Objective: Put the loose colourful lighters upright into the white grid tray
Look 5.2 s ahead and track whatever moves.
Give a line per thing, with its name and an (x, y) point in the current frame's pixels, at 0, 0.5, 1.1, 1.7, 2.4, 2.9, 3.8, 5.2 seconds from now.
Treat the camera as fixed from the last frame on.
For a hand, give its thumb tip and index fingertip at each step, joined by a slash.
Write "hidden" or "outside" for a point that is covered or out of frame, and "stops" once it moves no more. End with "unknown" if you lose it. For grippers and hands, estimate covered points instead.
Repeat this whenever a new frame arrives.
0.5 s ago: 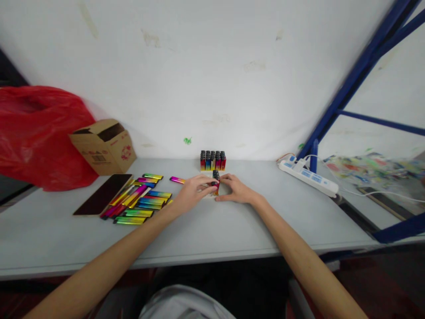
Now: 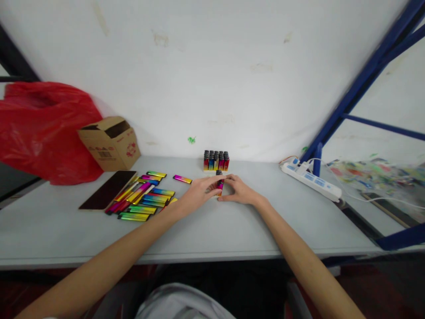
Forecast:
pink and gold lighter: (182, 179) (182, 179) (185, 166) (193, 179) (193, 181) (203, 179) (213, 178) (213, 178)
left hand: (223, 192)/(226, 180) (182, 180)/(185, 175) (188, 162)/(188, 162) (196, 171)/(192, 184) (198, 176)/(194, 185) (207, 174)/(206, 176) (214, 180)/(216, 173) (177, 201)/(175, 203)

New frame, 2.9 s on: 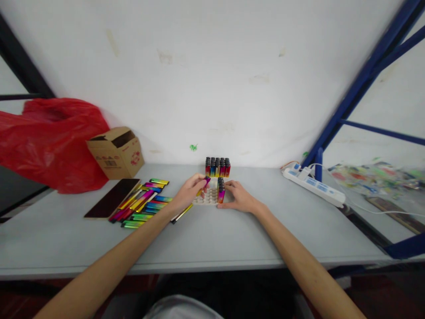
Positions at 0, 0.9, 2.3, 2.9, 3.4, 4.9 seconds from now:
pink and gold lighter: (205, 186) (214, 185) (214, 185) (214, 185) (214, 185) hidden
silver and gold lighter: (182, 214) (182, 214) (183, 205) (192, 177) (197, 184) (215, 187)
left hand: (209, 181)/(208, 183) (216, 186)/(217, 180) (179, 208)/(178, 210) (200, 168)/(198, 174) (205, 182)/(195, 193) (215, 188)/(219, 184)

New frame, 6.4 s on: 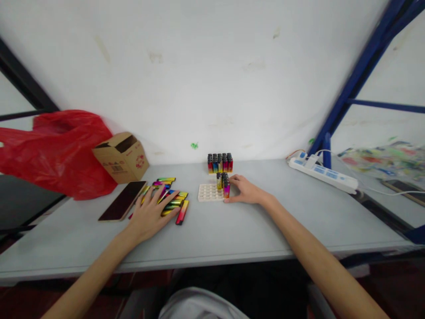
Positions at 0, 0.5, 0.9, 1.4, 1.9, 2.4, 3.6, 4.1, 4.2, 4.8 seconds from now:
red and gold lighter: (182, 212) (188, 213) (189, 213) (191, 212) (195, 183) (200, 180) (204, 181) (219, 185) stops
left hand: (177, 209)/(177, 192) (186, 206)/(186, 189) (188, 206)/(185, 188) (190, 213)/(189, 210) (199, 183)/(195, 181) (211, 176)/(205, 186) (212, 182)/(207, 186) (221, 187)/(223, 182) stops

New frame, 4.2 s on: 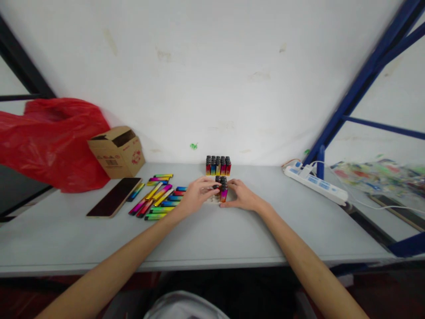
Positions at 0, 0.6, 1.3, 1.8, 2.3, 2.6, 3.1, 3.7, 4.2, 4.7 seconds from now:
blue and gold lighter: (181, 189) (181, 189) (181, 189) (181, 189) (185, 190) (183, 180) (190, 184) (192, 186) (198, 186) (216, 190)
left hand: (219, 190)/(221, 186) (218, 188)/(221, 184) (214, 186)/(215, 173) (182, 185)/(184, 182) (186, 190)/(183, 191) (186, 181)/(184, 179) (197, 174)/(198, 178) (195, 180)/(193, 191) (204, 181)/(203, 184) (214, 192)/(216, 188)
right hand: (221, 208)/(220, 187) (221, 208)/(220, 187) (241, 173)/(232, 177) (241, 171)/(236, 174) (234, 178)/(234, 176) (239, 173)/(236, 175) (230, 193)/(226, 180) (228, 195)/(225, 184) (219, 207)/(221, 186) (220, 209)/(220, 185)

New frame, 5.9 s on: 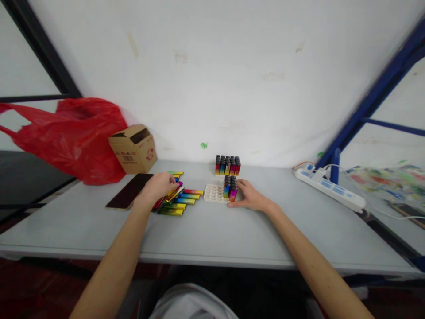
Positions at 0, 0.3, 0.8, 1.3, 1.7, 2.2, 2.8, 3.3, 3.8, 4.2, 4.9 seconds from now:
pink and gold lighter: (175, 188) (177, 186) (196, 175) (205, 186) (205, 187) (209, 185) (223, 190) (227, 193) stops
silver and gold lighter: (176, 194) (176, 194) (176, 194) (176, 194) (176, 194) (176, 194) (176, 194) (176, 194) (176, 194) (177, 192) (196, 173)
left hand: (180, 185)/(175, 188) (181, 187)/(176, 191) (201, 170)/(198, 171) (207, 178)/(206, 190) (207, 180)/(206, 191) (213, 179)/(213, 184) (225, 192)/(226, 185) (227, 195)/(232, 183) (225, 194)/(227, 178) (185, 188)/(183, 187) (201, 167)/(202, 171)

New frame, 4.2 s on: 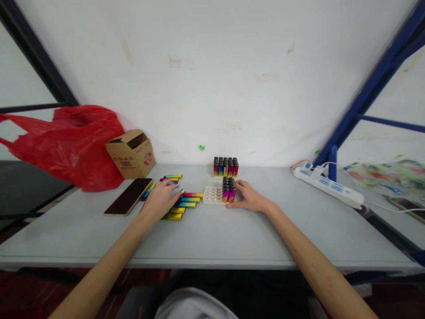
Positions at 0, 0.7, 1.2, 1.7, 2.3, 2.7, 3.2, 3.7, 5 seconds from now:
silver and gold lighter: (175, 195) (193, 176) (200, 187) (201, 183) (218, 181) stops
red and gold lighter: (193, 195) (193, 195) (193, 195) (193, 195) (193, 195) (193, 195) (193, 195) (190, 185) (191, 185)
left hand: (184, 191)/(182, 190) (198, 169)/(200, 173) (203, 180)/(201, 191) (207, 176)/(208, 180) (221, 179)/(221, 176) (221, 183)/(224, 178) (199, 191)/(200, 187) (196, 188)/(193, 184) (201, 179)/(200, 189)

